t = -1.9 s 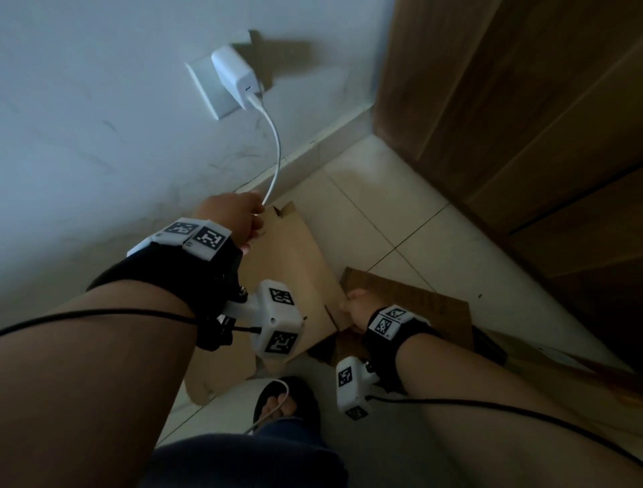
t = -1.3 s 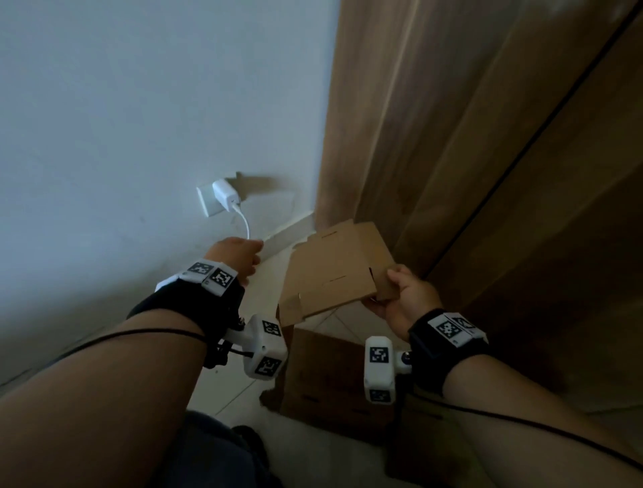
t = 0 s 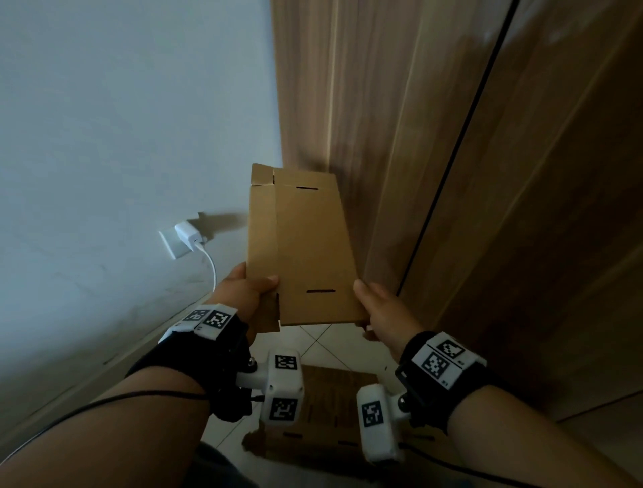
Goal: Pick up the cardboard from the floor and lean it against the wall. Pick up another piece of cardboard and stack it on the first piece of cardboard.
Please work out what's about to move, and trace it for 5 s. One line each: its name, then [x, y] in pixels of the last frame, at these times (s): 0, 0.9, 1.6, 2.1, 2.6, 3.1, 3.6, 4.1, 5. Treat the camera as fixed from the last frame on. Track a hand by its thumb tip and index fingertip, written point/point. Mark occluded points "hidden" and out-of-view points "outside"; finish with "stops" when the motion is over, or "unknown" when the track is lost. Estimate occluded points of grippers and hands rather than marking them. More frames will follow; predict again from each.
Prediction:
small plain slotted cardboard: [302, 250] [289, 255] [289, 281] [307, 321] [311, 325] stops
torn printed cardboard with barcode: [328, 413] [328, 413] [328, 413] [328, 413] [328, 413] [328, 413] [321, 418] [300, 398] [321, 297]
left hand: [274, 279]/[270, 263] [266, 274]/[260, 272] unknown
right hand: [355, 277]/[350, 279] [327, 284]/[323, 292] [304, 299]/[299, 294] [319, 322]/[317, 328] [322, 334]/[321, 332] [358, 358]/[361, 365] [353, 373]/[373, 380] [332, 348]/[331, 350] [362, 273]/[362, 261]

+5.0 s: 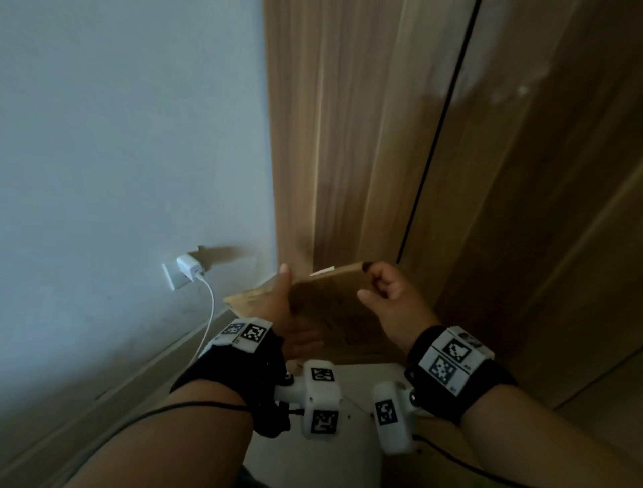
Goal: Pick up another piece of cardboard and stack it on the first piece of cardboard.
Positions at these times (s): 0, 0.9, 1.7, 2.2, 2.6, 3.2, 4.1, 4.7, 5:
torn printed cardboard with barcode: [323, 310] [318, 244] [333, 257] [332, 261] [328, 261] [325, 256] [313, 247] [306, 256] [294, 268]
left hand: [297, 263]/[318, 300] [294, 296]/[290, 287] [294, 305]/[288, 282] [291, 304]/[283, 277] [286, 308]/[281, 277] [303, 298]/[278, 288] [307, 278]/[305, 280] [288, 283]/[284, 282] [274, 285]/[273, 295]
right hand: [354, 291]/[353, 281] [389, 277]/[400, 277] [391, 283]/[396, 257] [406, 265]/[390, 265] [389, 285]/[385, 274] [360, 301]/[368, 281] [330, 316]/[340, 288] [346, 303]/[343, 304] [331, 312]/[331, 314]

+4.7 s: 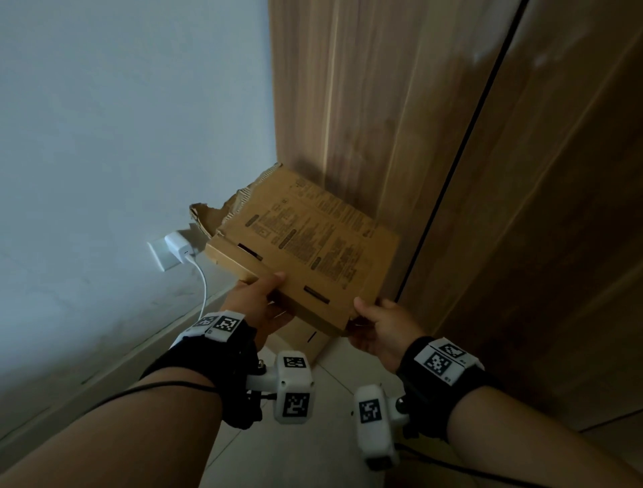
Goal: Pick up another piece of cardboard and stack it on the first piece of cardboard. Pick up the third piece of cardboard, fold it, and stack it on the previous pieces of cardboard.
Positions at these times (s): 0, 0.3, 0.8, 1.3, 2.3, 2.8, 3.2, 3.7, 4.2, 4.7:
torn printed cardboard with barcode: [304, 247] [290, 259] [277, 281] [277, 289] [294, 293] [294, 293] [294, 293] [294, 293] hidden hidden
cardboard box with green tape: [442, 469] [442, 469] [442, 469] [442, 469] [442, 469] [446, 463] [421, 454] [346, 389] [326, 410] [323, 411]
left hand: [285, 275]/[280, 271] [270, 274]/[269, 284] [258, 299]/[251, 310] [253, 317]/[251, 322] [303, 302]/[301, 313] [328, 310]/[323, 318] [325, 302]/[321, 310] [352, 319]/[353, 317] [336, 331]/[326, 336] [330, 332]/[327, 348]
right hand: [353, 300]/[349, 300] [335, 307]/[335, 309] [314, 333]/[312, 333] [309, 340]/[308, 345] [356, 375]/[364, 368] [389, 443]/[383, 430] [405, 413]/[404, 406] [396, 342]/[386, 343] [361, 328]/[354, 319] [356, 322]/[356, 317]

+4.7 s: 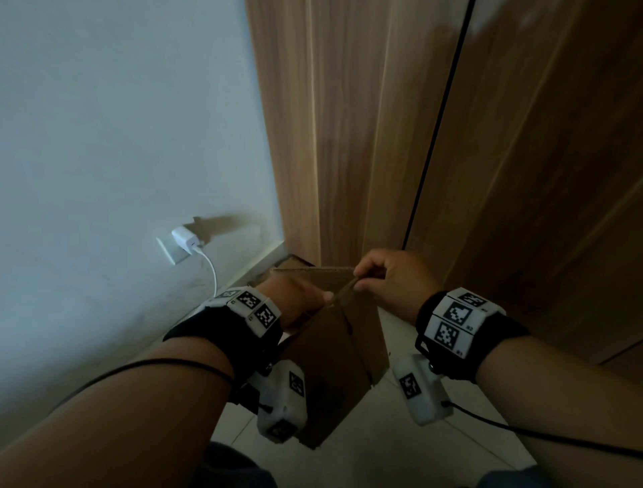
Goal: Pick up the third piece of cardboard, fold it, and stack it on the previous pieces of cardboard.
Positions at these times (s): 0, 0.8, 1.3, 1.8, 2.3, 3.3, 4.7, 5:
cardboard box with green tape: [327, 357] [322, 368] [327, 312] [316, 298] [337, 319] [327, 303] [282, 272] [293, 273]
left hand: [330, 294]/[329, 309] [314, 289]/[316, 295] [254, 274]/[249, 283] [221, 269]/[212, 274] [250, 251]/[250, 267] [289, 280]/[277, 273] [236, 268]/[232, 266] [257, 287]/[253, 280]
right hand: [352, 283]/[351, 277] [359, 294]/[360, 289] [394, 281]/[397, 282] [416, 260]/[420, 261] [407, 255]/[394, 258] [392, 250]/[392, 234] [343, 315]/[337, 312] [337, 307]/[333, 304]

